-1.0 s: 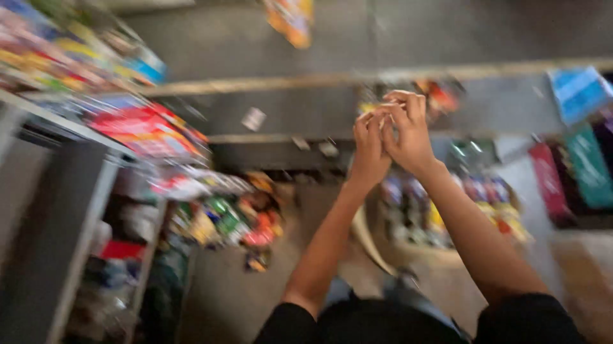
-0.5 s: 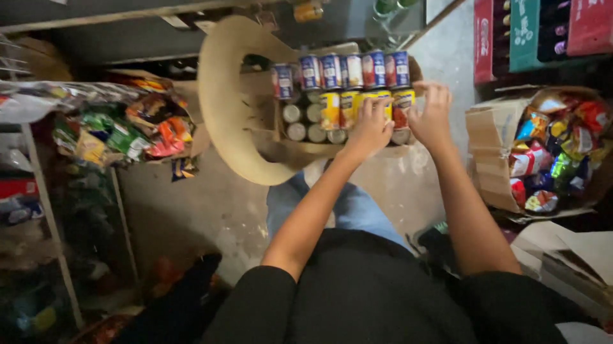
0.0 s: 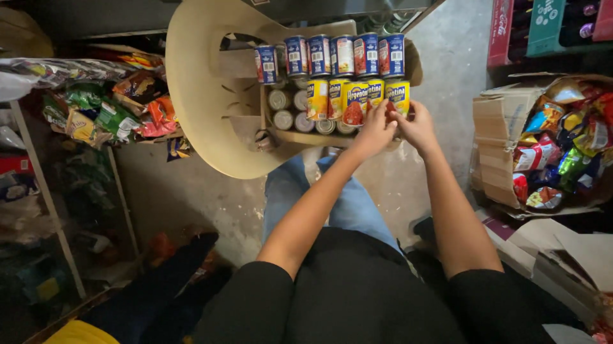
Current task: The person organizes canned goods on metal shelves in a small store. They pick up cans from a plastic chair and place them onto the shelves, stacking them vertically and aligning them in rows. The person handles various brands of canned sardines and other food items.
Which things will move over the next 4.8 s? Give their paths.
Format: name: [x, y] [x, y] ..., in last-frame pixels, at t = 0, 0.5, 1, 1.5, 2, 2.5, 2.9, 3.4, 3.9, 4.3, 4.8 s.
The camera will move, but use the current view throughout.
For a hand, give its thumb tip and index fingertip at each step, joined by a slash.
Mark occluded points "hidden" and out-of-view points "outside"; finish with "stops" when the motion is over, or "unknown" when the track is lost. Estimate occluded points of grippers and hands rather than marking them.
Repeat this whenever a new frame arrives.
yellow Argentina corned beef can: [397, 99] [376, 108] outside hidden hidden hidden hidden hidden hidden hidden hidden
yellow Argentina corned beef can: [374, 97] [374, 97] [374, 97] [374, 97] [374, 97] [374, 97] [374, 97] [374, 97] [374, 97] [374, 97] [352, 119]
left hand: [396, 123]/[385, 99] [356, 105]/[379, 104] [184, 6]/outside unknown
right hand: [391, 113]/[396, 103] [377, 124]/[375, 113] [152, 16]/outside unknown

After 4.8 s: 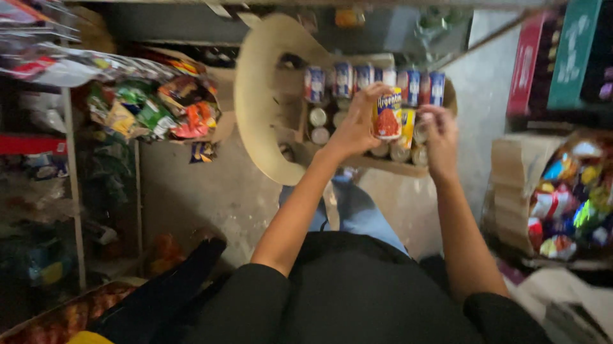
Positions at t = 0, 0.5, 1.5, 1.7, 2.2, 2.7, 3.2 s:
yellow Argentina corned beef can: [388, 114] [287, 46] outside outside hidden hidden hidden
left hand: [396, 137]/[390, 90] [293, 80]/[277, 7] unknown
right hand: [425, 115]/[422, 110] [299, 49]/[295, 30] outside unknown

